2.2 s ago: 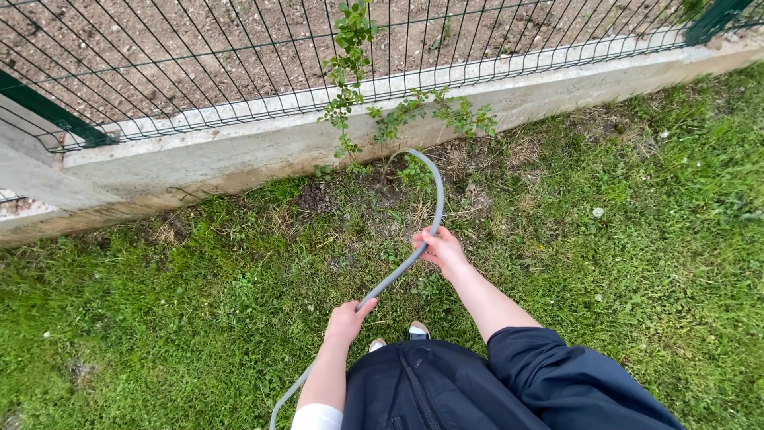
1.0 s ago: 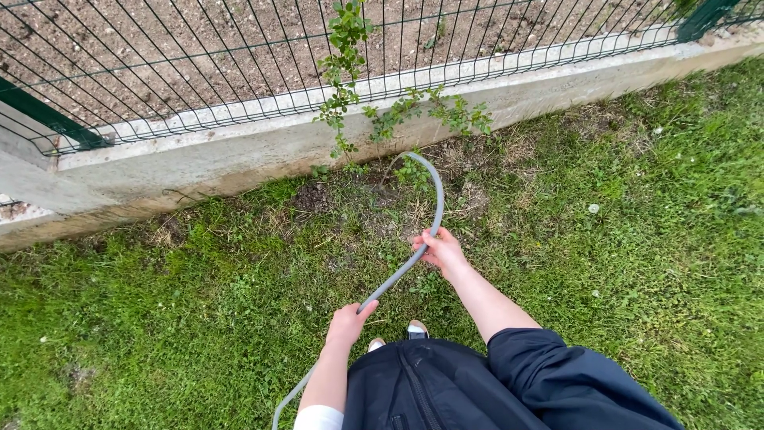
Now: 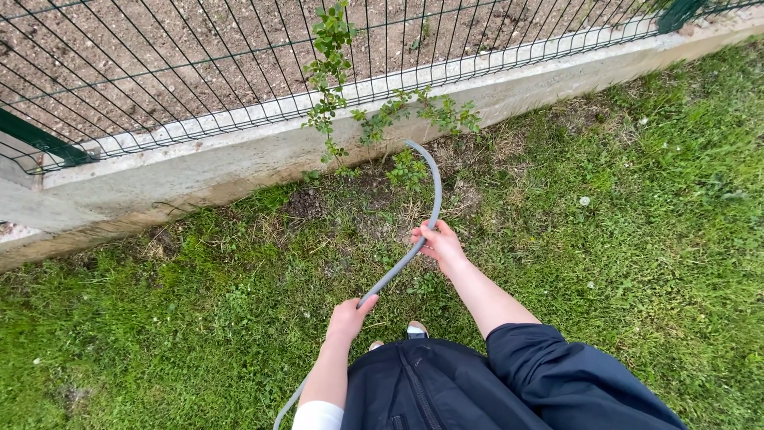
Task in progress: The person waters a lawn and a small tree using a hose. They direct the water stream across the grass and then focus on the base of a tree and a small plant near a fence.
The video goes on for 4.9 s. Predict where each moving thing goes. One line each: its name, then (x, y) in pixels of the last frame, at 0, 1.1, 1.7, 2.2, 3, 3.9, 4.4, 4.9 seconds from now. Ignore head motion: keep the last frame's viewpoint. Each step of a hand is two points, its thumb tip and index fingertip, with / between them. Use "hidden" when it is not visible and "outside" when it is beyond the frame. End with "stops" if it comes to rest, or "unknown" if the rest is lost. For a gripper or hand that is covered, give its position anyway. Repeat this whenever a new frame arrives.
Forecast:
grey garden hose: (401, 263) (399, 265) (414, 274) (473, 306) (532, 358) outside outside outside
left hand: (381, 299)/(370, 316) (378, 301)/(369, 313) (375, 311)/(364, 326) (405, 345)/(392, 363) (434, 397)/(410, 412) outside outside outside
right hand: (421, 224)/(424, 222) (419, 228)/(422, 226) (446, 222)/(456, 212) (511, 211)/(509, 210) (565, 213)/(563, 242) (563, 295)/(558, 323) (630, 313)/(621, 343) (748, 353)/(727, 371)

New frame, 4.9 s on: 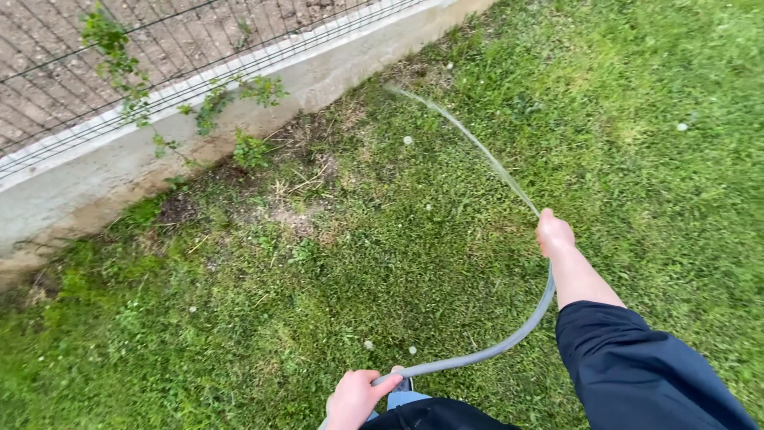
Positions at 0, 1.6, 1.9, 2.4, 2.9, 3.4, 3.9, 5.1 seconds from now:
grey garden hose: (504, 345) (425, 393) (453, 386) (489, 377) (455, 378) (434, 385) (467, 383) outside
left hand: (399, 377)/(370, 397) outside (341, 413)/(303, 429) (375, 392)/(344, 408) (343, 407)/(306, 425) (318, 420)/outside (351, 401)/(311, 418) outside
right hand: (547, 213)/(537, 234) (445, 255)/(443, 275) (492, 252)/(484, 274) (545, 249)/(533, 267) (493, 248)/(486, 267) (461, 256)/(457, 276) (524, 257)/(510, 276) (507, 291)/(495, 311)

